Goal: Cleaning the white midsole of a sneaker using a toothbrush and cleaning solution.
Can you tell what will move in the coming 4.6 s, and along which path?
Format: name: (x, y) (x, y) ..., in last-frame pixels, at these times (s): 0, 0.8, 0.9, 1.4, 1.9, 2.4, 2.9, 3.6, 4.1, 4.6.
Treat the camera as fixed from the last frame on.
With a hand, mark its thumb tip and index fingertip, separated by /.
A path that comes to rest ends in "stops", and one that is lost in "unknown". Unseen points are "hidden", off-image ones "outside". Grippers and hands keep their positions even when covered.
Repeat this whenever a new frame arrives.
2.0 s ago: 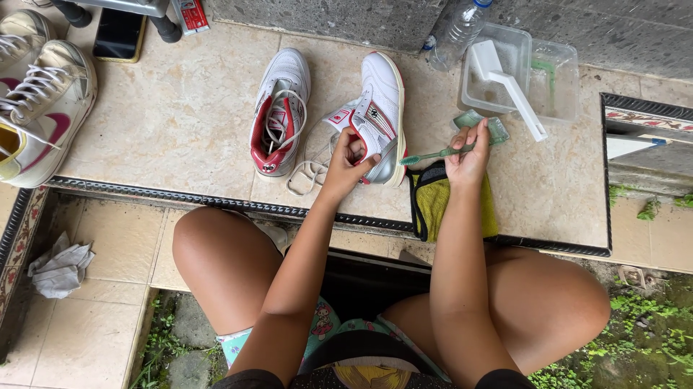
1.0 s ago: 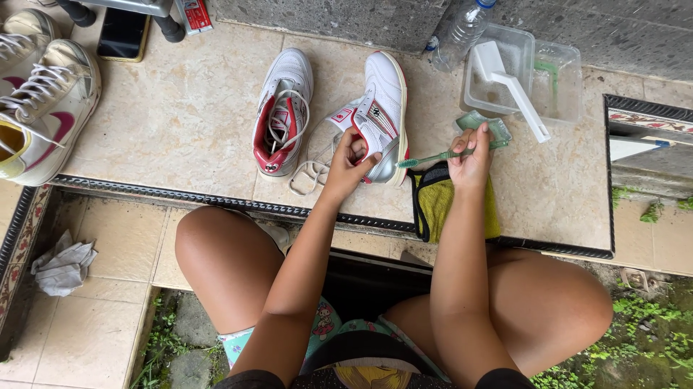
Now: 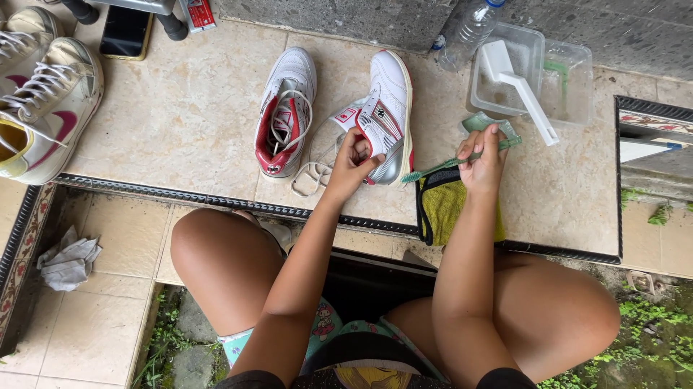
green toothbrush: (460, 161) (462, 157) (455, 161) (469, 148) (453, 164) (473, 150) (453, 165) (465, 154) (443, 170) (465, 152)
right hand: (500, 125)/(481, 150) (503, 121)/(482, 145) (495, 122)/(476, 147) (517, 122)/(492, 141) (492, 123)/(476, 151) (527, 127)/(500, 145) (493, 127)/(475, 151) (510, 124)/(488, 146) (474, 129)/(463, 154) (510, 124)/(486, 145)

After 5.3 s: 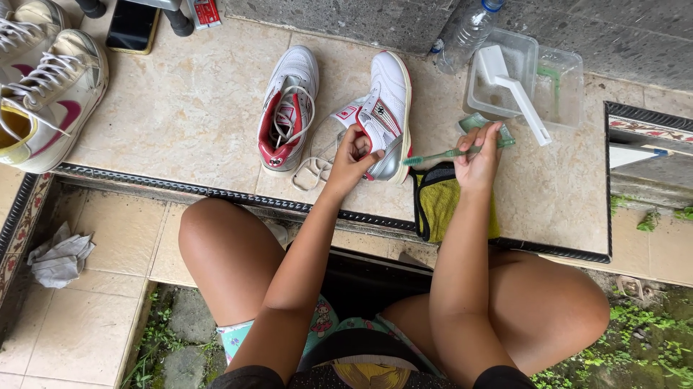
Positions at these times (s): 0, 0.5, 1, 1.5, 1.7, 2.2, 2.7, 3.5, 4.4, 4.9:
green toothbrush: (458, 152) (451, 158) (464, 149) (455, 158) (444, 164) (462, 147) (447, 164) (453, 156) (457, 154) (452, 160)
right hand: (502, 124)/(480, 144) (493, 123)/(473, 146) (509, 125)/(485, 142) (495, 125)/(475, 148) (479, 127)/(463, 152) (506, 126)/(484, 142) (482, 126)/(466, 151) (493, 125)/(474, 148) (499, 125)/(477, 146) (493, 125)/(474, 148)

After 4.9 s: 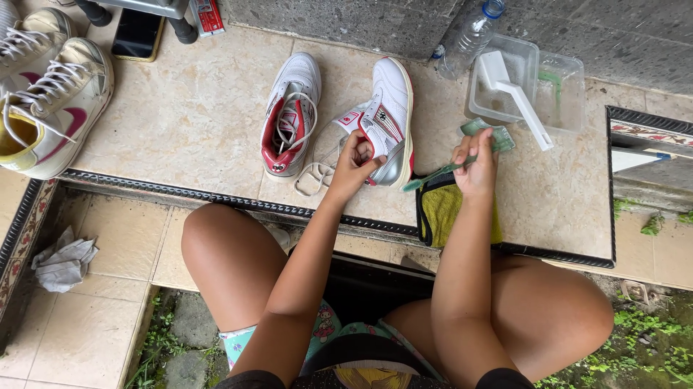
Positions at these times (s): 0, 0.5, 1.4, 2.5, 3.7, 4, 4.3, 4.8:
green toothbrush: (454, 165) (467, 155) (468, 154) (462, 157) (455, 165) (447, 170) (466, 156) (447, 172)
right hand: (495, 130)/(475, 153) (512, 129)/(487, 148) (514, 131)/(490, 148) (505, 128)/(483, 148) (496, 130)/(477, 155) (482, 134)/(467, 159) (510, 134)/(486, 152) (483, 131)/(468, 157)

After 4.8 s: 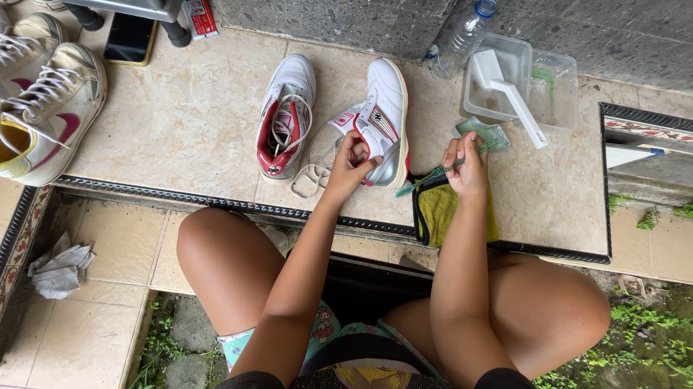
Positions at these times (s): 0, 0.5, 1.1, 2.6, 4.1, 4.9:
white sneaker with red and silver trim: (382, 122) (386, 139) stops
green toothbrush: (443, 171) (458, 144) (455, 147) (455, 155) (455, 144) (458, 143)
left hand: (381, 160)/(370, 136) (372, 149)/(380, 144) stops
right hand: (478, 130)/(463, 156) (500, 130)/(482, 144) (499, 128)/(479, 144) (489, 125)/(471, 145) (500, 129)/(477, 141) (508, 133)/(483, 144)

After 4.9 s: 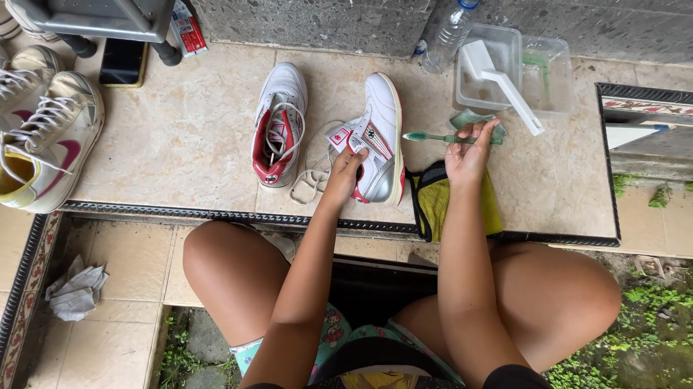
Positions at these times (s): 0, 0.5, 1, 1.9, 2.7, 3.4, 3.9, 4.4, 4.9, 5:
right hand: (501, 124)/(477, 137) (495, 121)/(470, 138) (504, 125)/(482, 138) (489, 119)/(470, 139) (482, 118)/(466, 141) (490, 120)/(471, 140) (495, 122)/(475, 137) (479, 118)/(465, 140) (491, 121)/(473, 136) (489, 121)/(471, 135)

